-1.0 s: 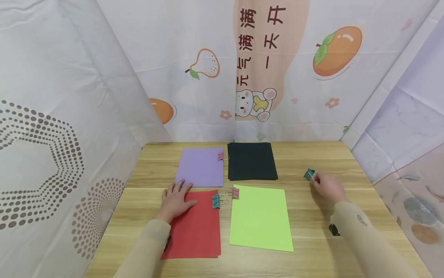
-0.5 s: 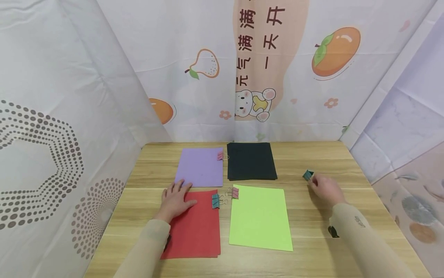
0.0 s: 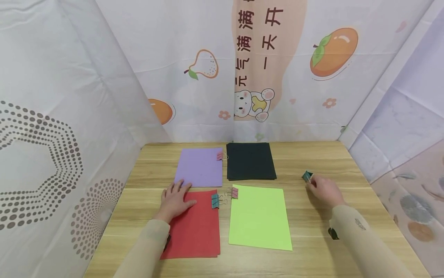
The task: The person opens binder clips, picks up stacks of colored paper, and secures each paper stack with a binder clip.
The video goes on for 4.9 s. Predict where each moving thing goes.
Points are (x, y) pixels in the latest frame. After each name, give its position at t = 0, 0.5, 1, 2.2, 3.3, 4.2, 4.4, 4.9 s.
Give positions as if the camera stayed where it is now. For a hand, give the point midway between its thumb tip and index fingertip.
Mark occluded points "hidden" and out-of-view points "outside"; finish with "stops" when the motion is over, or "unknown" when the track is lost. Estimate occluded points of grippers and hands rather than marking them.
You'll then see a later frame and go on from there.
right hand: (311, 188) (310, 189) (310, 192) (315, 180) (309, 185) (308, 189) stops

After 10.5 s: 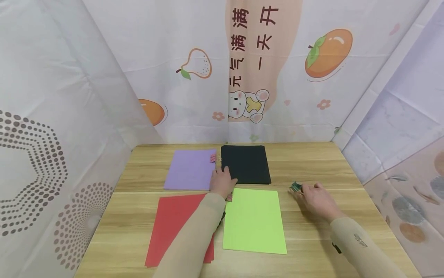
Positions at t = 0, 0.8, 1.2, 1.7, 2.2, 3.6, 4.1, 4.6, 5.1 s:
left hand: (230, 175) (228, 173) (226, 176) (226, 176) (226, 176) (219, 172) (220, 168) (216, 166) (219, 171)

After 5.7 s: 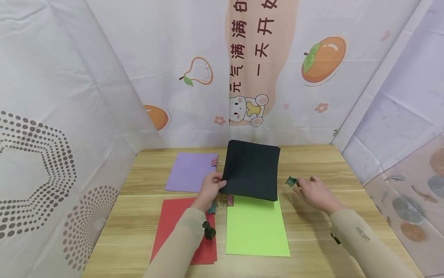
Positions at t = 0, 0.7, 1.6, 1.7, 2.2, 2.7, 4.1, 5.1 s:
teal binder clip: (291, 181) (290, 178) (289, 170) (288, 170) (286, 170) (284, 173) (281, 170) (277, 162)
black paper stack: (251, 170) (253, 177) (252, 178) (253, 179) (253, 182) (253, 184) (251, 182) (249, 173)
right hand: (298, 191) (297, 188) (293, 181) (292, 180) (291, 181) (290, 182) (285, 174) (287, 164)

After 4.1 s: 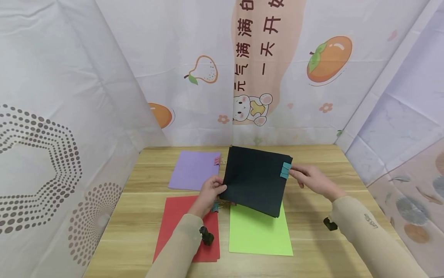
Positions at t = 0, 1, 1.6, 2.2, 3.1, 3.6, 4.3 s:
teal binder clip: (285, 170) (281, 162) (273, 160) stops
black paper stack: (255, 181) (253, 172) (249, 168) (248, 169) (250, 173) stops
left hand: (224, 186) (223, 183) (222, 179) (225, 175) stops
right hand: (289, 173) (291, 164) (289, 170) (290, 176) (291, 183) (292, 185) unknown

